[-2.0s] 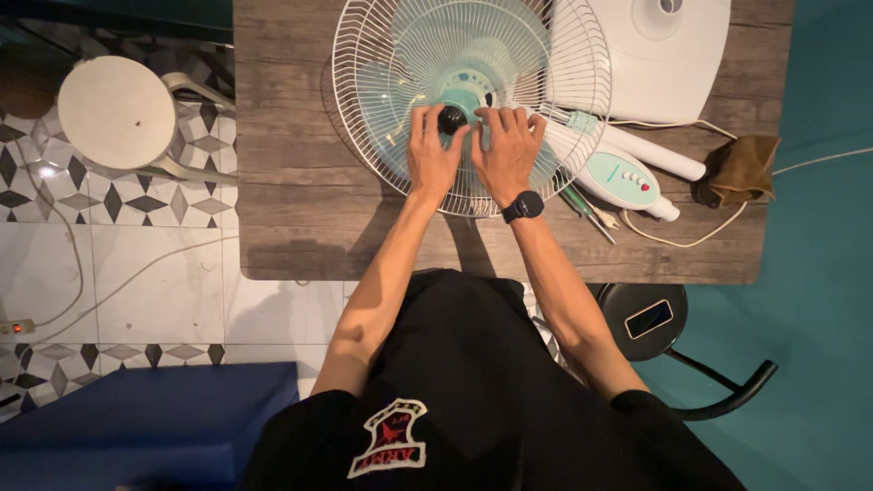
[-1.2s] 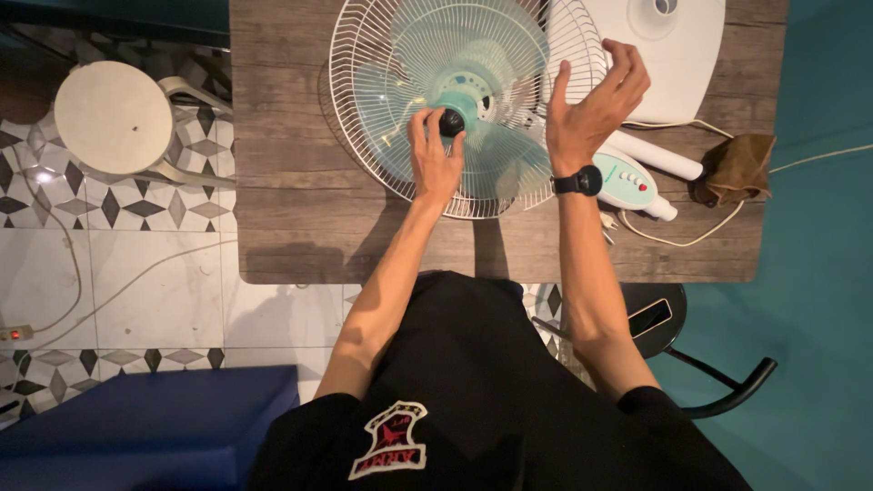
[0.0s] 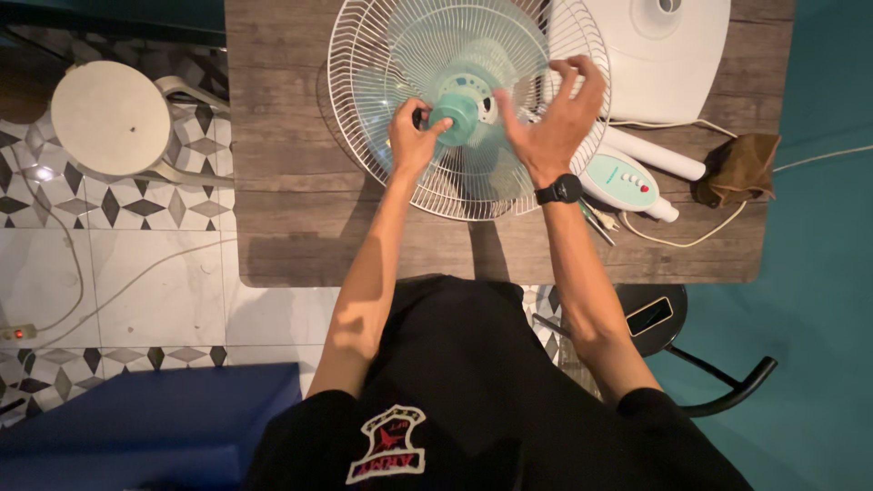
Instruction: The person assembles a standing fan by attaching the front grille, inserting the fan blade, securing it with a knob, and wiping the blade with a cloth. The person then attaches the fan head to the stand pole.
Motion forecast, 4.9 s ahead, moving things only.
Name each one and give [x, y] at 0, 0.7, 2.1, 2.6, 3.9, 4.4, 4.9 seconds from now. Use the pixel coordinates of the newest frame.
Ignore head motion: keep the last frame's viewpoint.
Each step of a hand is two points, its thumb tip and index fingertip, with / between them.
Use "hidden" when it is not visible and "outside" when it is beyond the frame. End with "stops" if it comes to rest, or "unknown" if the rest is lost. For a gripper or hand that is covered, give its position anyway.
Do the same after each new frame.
fan head with white wire grille and teal blades: [469, 95] [476, 90] [489, 57] [499, 26] [497, 26] [503, 20] [504, 23]
round black knob: [420, 117] [438, 107] hidden hidden [496, 12] [500, 7] [505, 12]
left hand: [450, 121]/[428, 110] [464, 105]/[452, 80] [507, 77]/[482, 7] [516, 50]/outside [500, 36]/outside [503, 29]/outside [503, 31]/outside
right hand: [501, 90]/[553, 65] outside/[600, 35] outside [513, 13]/[528, 7] [514, 20]/[521, 12] [524, 7]/[525, 9] [528, 4]/[527, 8]

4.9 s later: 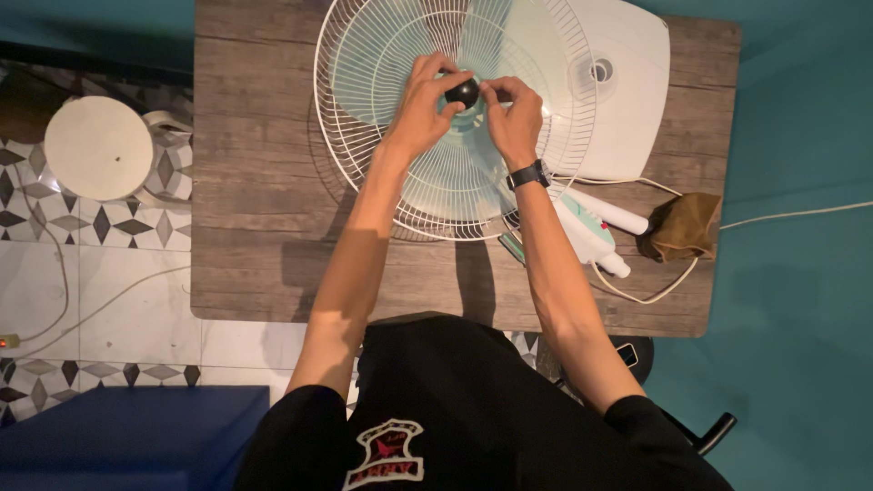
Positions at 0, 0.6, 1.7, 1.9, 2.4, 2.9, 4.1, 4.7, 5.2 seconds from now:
left hand: [461, 108]/[470, 72] [470, 107]/[473, 76] [463, 99]/[463, 75] [468, 105]/[462, 81] [471, 107]/[468, 80] [467, 105]/[471, 75] [464, 106]/[459, 54] [465, 106]/[459, 68] [469, 101]/[451, 63]

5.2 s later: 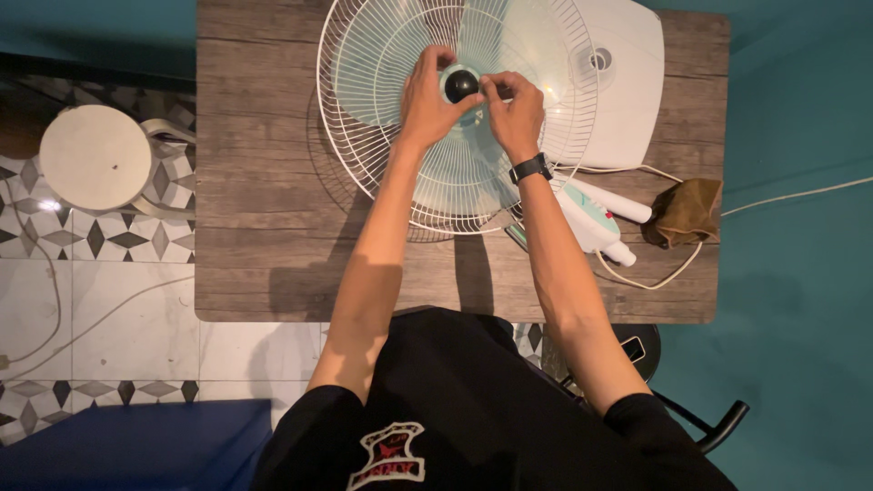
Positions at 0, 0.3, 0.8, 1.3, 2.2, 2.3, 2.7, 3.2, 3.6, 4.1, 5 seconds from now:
left hand: [474, 99]/[455, 61] [467, 99]/[457, 57] [470, 101]/[454, 58] [472, 96]/[455, 67] [451, 87]/[448, 72] [449, 90]/[447, 69] [444, 93]/[446, 68] [465, 96]/[459, 68] [469, 103]/[464, 67] [470, 105]/[461, 66] [463, 108]/[458, 71]

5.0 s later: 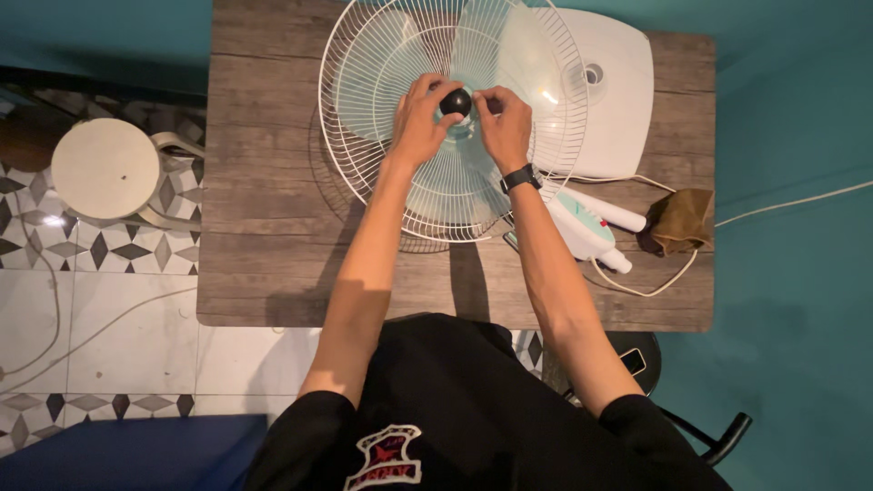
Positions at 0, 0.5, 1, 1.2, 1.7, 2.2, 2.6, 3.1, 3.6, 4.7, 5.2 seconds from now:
fan head with white wire grille and teal blades: [456, 110] [455, 112] [457, 117] [457, 111] [455, 116] [453, 121] [450, 119] [451, 115] [451, 112] [448, 127] [436, 165]
round black knob: [456, 104] [454, 107] [453, 113] [451, 115] [448, 118] [448, 117] [448, 111] [449, 107] [448, 107] [443, 129] [425, 182]
left hand: [462, 120]/[458, 85] [459, 123]/[459, 88] [461, 130]/[457, 93] [465, 125]/[442, 96] [459, 129]/[450, 102] [456, 130]/[455, 98] [464, 121]/[447, 96] [459, 122]/[454, 92] [463, 116]/[447, 88] [457, 150]/[446, 106] [435, 201]/[424, 166]
right hand: [477, 93]/[479, 96] [475, 97]/[478, 100] [475, 101]/[477, 102] [471, 104]/[474, 104] [469, 106]/[472, 106] [470, 103]/[471, 105] [469, 101]/[472, 103] [471, 98]/[475, 101] [471, 97]/[473, 99] [464, 120]/[468, 120] [442, 180]/[446, 174]

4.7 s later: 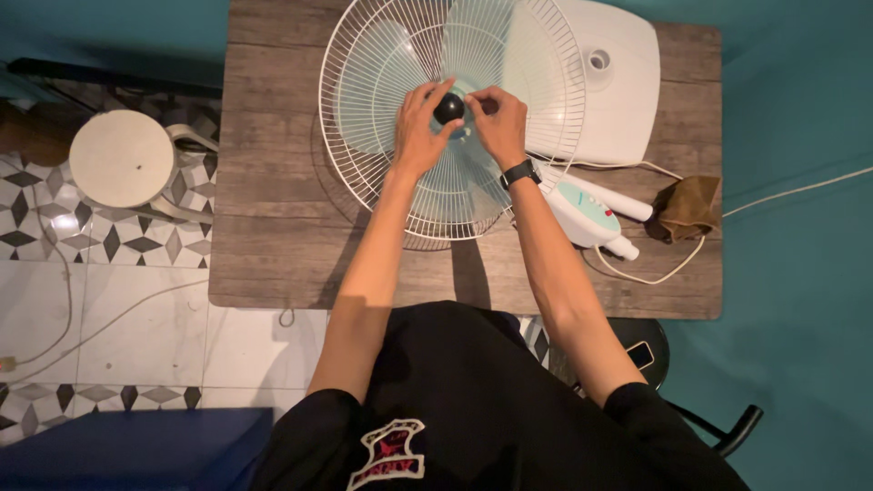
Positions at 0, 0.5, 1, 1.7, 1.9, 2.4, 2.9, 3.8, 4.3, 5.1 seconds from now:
fan head with white wire grille and teal blades: [453, 106] [442, 146] [435, 162] [458, 159] stops
round black knob: [449, 108] [430, 162] [422, 179] [432, 180] stops
white stand pole with chrome end: [595, 192] [595, 192] [595, 192] [595, 192] [595, 192] [597, 200] [595, 198] outside outside outside
left hand: [462, 127]/[451, 82] [440, 178]/[429, 142] [428, 194]/[417, 163] [535, 267]/[547, 254] [580, 280]/[593, 258] [593, 199]/[565, 162] [597, 183]/[560, 158] outside outside outside
right hand: [469, 97]/[473, 97] [447, 156]/[451, 150] [435, 178]/[439, 169] [619, 234]/[631, 225] [619, 243]/[633, 227] [622, 222]/[631, 196] [622, 217]/[633, 196] [739, 26]/outside [709, 24]/outside [707, 32]/outside

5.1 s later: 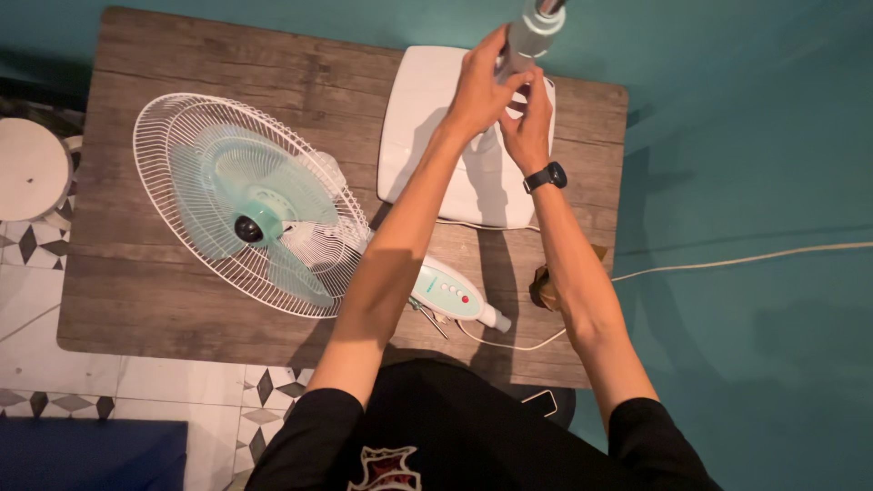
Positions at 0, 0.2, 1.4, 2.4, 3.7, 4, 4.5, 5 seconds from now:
fan head with white wire grille and teal blades: [265, 211] [265, 211] [265, 211] [265, 211] [265, 211] [276, 186] [269, 177] [275, 183]
white stand pole with chrome end: [517, 57] [519, 61] hidden [437, 97] stops
brown cloth: [546, 286] [546, 286] [569, 268] [374, 275] [227, 148] [257, 149] [252, 146] [261, 152]
left hand: [532, 73]/[524, 24] [527, 79]/[526, 36] [529, 103]/[508, 73] outside [292, 163]/[238, 128] [317, 176]/[284, 134] [310, 177]/[282, 135] [308, 184]/[297, 143]
right hand: [494, 100]/[521, 62] [492, 101]/[518, 66] [548, 268]/[584, 246] [412, 271]/[425, 246] [323, 145]/[344, 124] [314, 157]/[348, 131] [326, 163]/[344, 116] [299, 217]/[307, 204]

